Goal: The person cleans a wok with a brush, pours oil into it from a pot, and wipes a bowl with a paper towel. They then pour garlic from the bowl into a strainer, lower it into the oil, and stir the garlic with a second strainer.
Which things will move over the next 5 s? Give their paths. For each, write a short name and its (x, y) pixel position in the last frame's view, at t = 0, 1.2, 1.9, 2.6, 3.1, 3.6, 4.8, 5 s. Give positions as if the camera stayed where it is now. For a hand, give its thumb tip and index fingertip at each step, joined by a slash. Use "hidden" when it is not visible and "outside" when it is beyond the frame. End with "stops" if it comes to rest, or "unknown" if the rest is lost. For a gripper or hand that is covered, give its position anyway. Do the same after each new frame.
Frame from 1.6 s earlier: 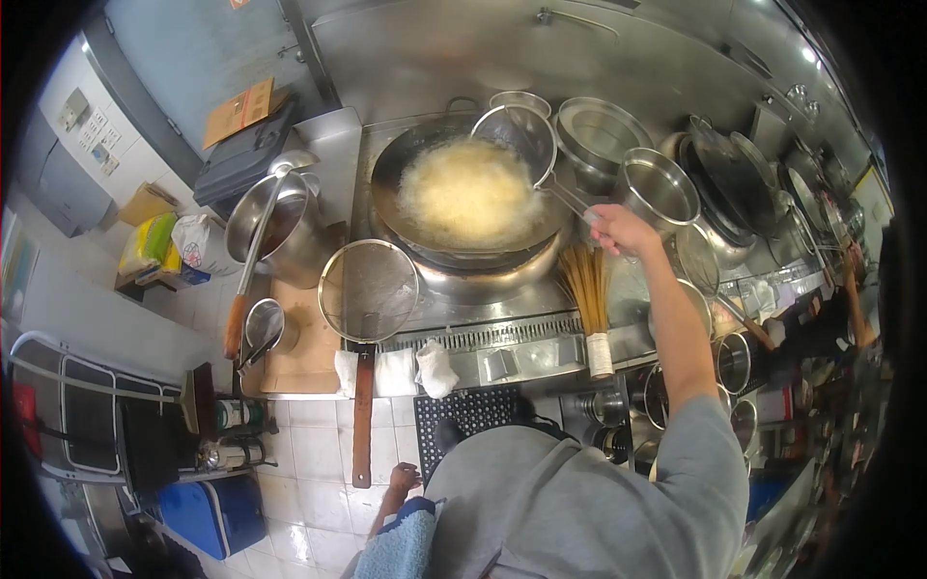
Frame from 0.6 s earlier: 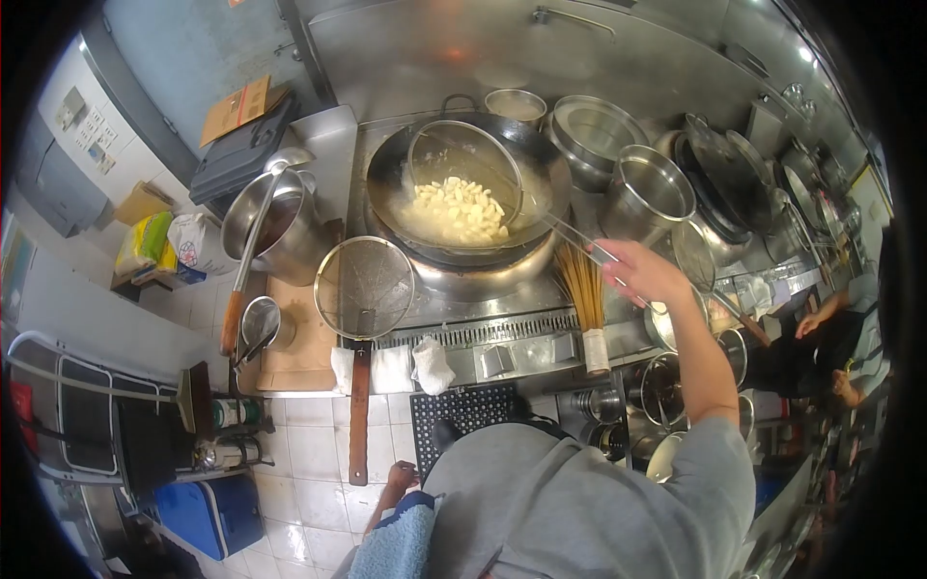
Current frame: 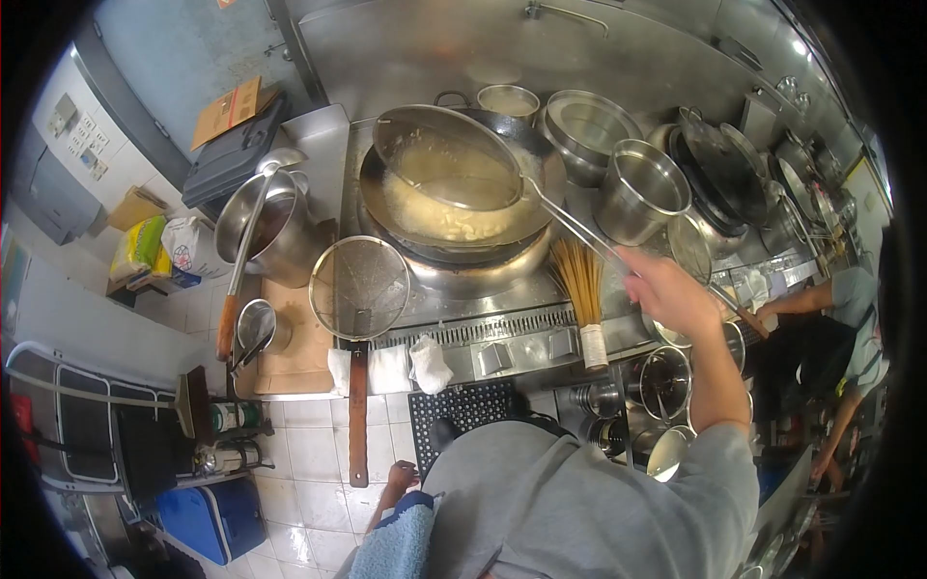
mesh strainer with wire handle: (450, 159) (513, 140) (470, 174) (450, 166) (443, 189) (501, 138) (445, 161) (440, 167)
batch of peeled garlic cloves: (449, 207) (454, 189) (447, 201) (443, 215) (488, 176) (473, 191) (426, 194) (426, 203)
right hand: (634, 285)/(619, 249) (600, 223)/(590, 213) (594, 265)/(577, 249) (617, 269)/(600, 240) (626, 296)/(610, 261) (625, 237)/(614, 212) (563, 234)/(548, 222) (580, 247)/(561, 232)

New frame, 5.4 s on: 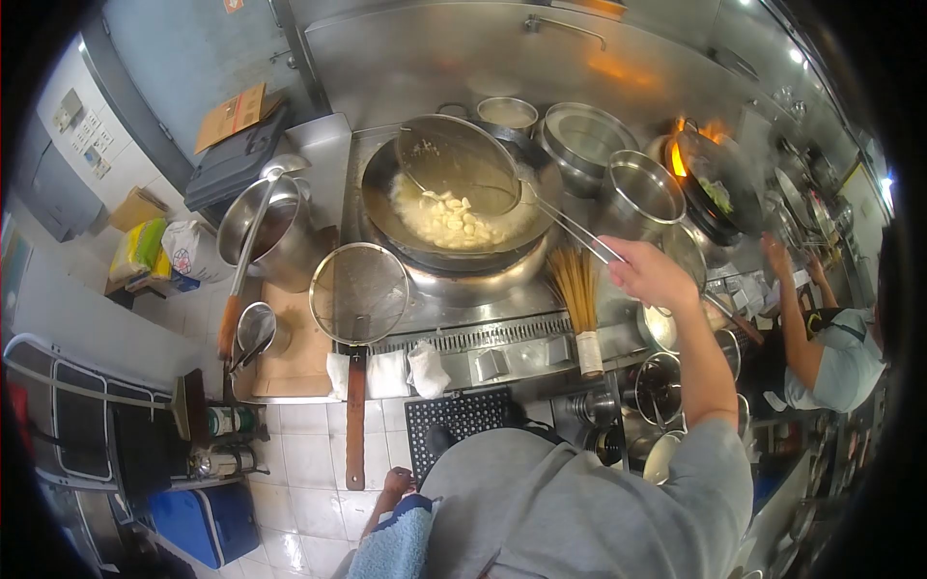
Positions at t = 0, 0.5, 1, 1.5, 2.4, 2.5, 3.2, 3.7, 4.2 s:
mesh strainer with wire handle: (459, 166) (443, 197) (519, 116) (510, 143) (473, 179) (472, 175) (451, 158) (453, 179) (523, 123)
batch of peeled garlic cloves: (452, 219) (479, 185) (463, 195) (463, 195) (454, 209) (454, 210) (450, 216) (452, 203) (454, 198)
right hand: (617, 269)/(597, 245) (616, 290)/(599, 260) (625, 222)/(616, 203) (591, 225)/(581, 214) (603, 267)/(586, 250) (611, 270)/(590, 249) (623, 271)/(601, 242) (607, 276)/(591, 246) (626, 226)/(616, 207)

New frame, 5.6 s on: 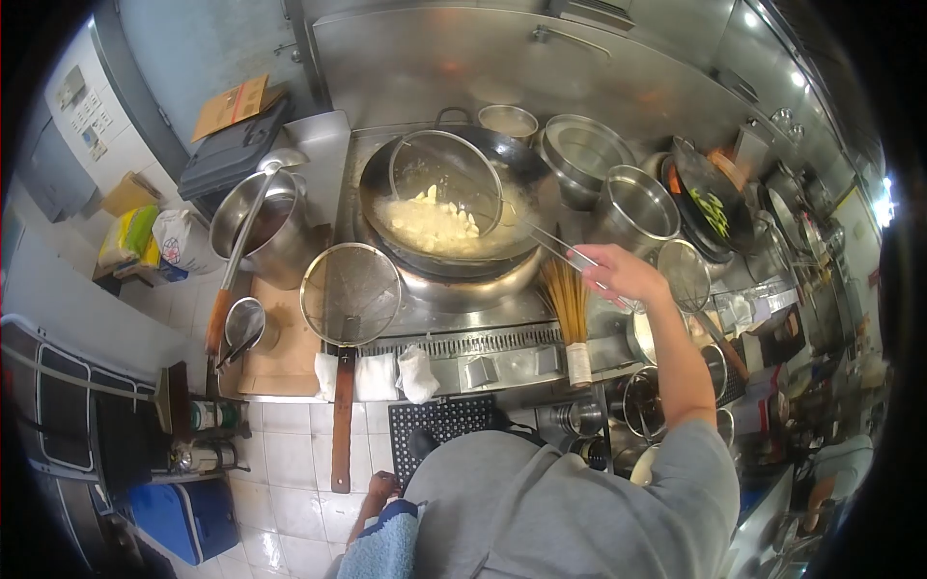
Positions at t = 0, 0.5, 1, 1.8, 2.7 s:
mesh strainer with wire handle: (448, 185) (450, 165) (453, 186) (520, 154) (454, 179)
batch of peeled garlic cloves: (435, 221) (457, 225) (457, 205) (459, 202) (429, 213)
right hand: (589, 276)/(569, 254) (618, 288)/(600, 256) (597, 287)/(585, 258) (601, 240)/(592, 227) (574, 271)/(556, 255)

